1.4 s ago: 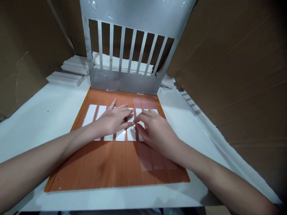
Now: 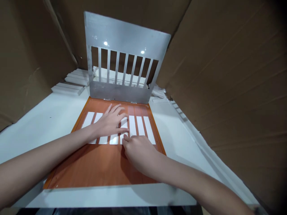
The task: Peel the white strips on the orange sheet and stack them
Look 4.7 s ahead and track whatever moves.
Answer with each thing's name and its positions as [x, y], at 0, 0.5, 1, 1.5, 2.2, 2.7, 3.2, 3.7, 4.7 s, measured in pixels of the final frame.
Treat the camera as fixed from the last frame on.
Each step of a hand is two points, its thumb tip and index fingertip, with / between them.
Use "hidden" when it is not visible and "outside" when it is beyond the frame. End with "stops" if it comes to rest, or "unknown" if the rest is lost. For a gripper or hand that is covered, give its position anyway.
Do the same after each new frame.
left hand: [130, 131]/[128, 119] [128, 116]/[128, 111] [134, 126]/[136, 123] [132, 124]/[136, 124] [139, 135]/[135, 123] [137, 137]/[135, 123] [136, 136]/[131, 121] [136, 134]/[131, 115] [138, 135]/[135, 118]
right hand: [135, 150]/[131, 153] [132, 150]/[129, 152] [130, 148]/[130, 152] [127, 145]/[126, 147] [132, 108]/[132, 107] [135, 110]/[132, 104] [135, 118]/[131, 118] [137, 126]/[132, 127] [135, 129]/[132, 129]

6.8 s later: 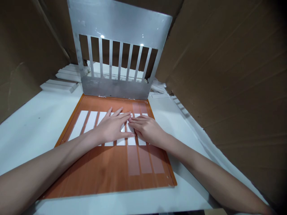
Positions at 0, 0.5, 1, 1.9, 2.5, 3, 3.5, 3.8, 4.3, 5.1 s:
right hand: [134, 126]/[130, 128] [136, 132]/[128, 131] [141, 121]/[135, 118] [140, 122]/[133, 117] [139, 124]/[132, 119] [137, 123]/[132, 122] stops

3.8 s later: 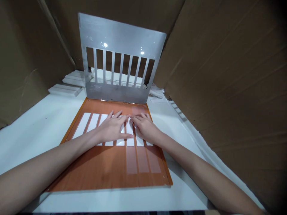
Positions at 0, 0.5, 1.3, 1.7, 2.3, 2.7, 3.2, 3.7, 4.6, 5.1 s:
left hand: [132, 136]/[130, 119] [133, 136]/[130, 120] [132, 137]/[131, 118] [133, 137]/[130, 119] [133, 136]/[130, 118] [133, 136]/[131, 120] [131, 136]/[131, 118] [133, 136]/[131, 117] [131, 137]/[131, 124] [124, 127]/[131, 125]
right hand: [136, 127]/[130, 124] [136, 126]/[130, 124] [135, 125]/[130, 124] [135, 125]/[129, 124] [135, 127]/[129, 125] [132, 131]/[130, 135] [133, 142]/[129, 142] [132, 173]/[134, 170] [132, 134]/[133, 141] [133, 132]/[130, 132]

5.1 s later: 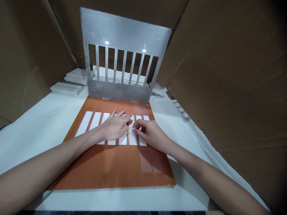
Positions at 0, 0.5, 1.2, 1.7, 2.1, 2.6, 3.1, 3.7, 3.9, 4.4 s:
left hand: [127, 125]/[133, 123] [132, 136]/[134, 121] [135, 138]/[134, 119] [135, 136]/[133, 122] [135, 136]/[133, 124] [135, 133]/[133, 123] [134, 130]/[130, 126] [137, 132]/[132, 122] [137, 127]/[133, 116] [142, 122]/[142, 121]
right hand: [135, 130]/[133, 131] [135, 129]/[133, 131] [134, 128]/[134, 129] [135, 127]/[134, 130] [134, 126]/[135, 129] [134, 127]/[135, 129] [136, 124]/[137, 123] [139, 150]/[135, 147] [139, 149]/[136, 148] [138, 150]/[135, 149]

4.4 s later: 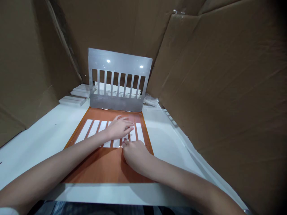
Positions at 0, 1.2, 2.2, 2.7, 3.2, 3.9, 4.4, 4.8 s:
left hand: [133, 128]/[134, 127] [138, 141]/[134, 131] [136, 139]/[133, 122] stops
right hand: [130, 152]/[128, 152] [131, 116]/[132, 117] [137, 133]/[131, 133] [137, 134]/[131, 134] [135, 134]/[131, 134] [135, 134]/[132, 134] [138, 138]/[131, 139] [137, 162]/[138, 156]

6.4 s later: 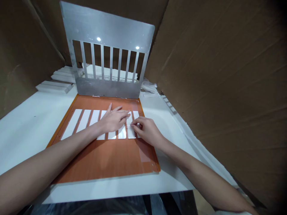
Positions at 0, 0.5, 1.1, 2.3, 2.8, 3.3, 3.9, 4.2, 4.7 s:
left hand: [127, 117]/[130, 118] [129, 127]/[131, 116] [133, 133]/[132, 116] [133, 129]/[131, 117] [134, 129]/[131, 117] [133, 128]/[131, 117] [131, 118]/[129, 120] [135, 126]/[130, 119] [137, 119]/[138, 114]
right hand: [134, 125]/[131, 127] [134, 125]/[133, 127] [133, 123]/[133, 125] [132, 123]/[133, 125] [132, 123]/[133, 125] [131, 121]/[134, 121] [129, 135]/[132, 140] stops

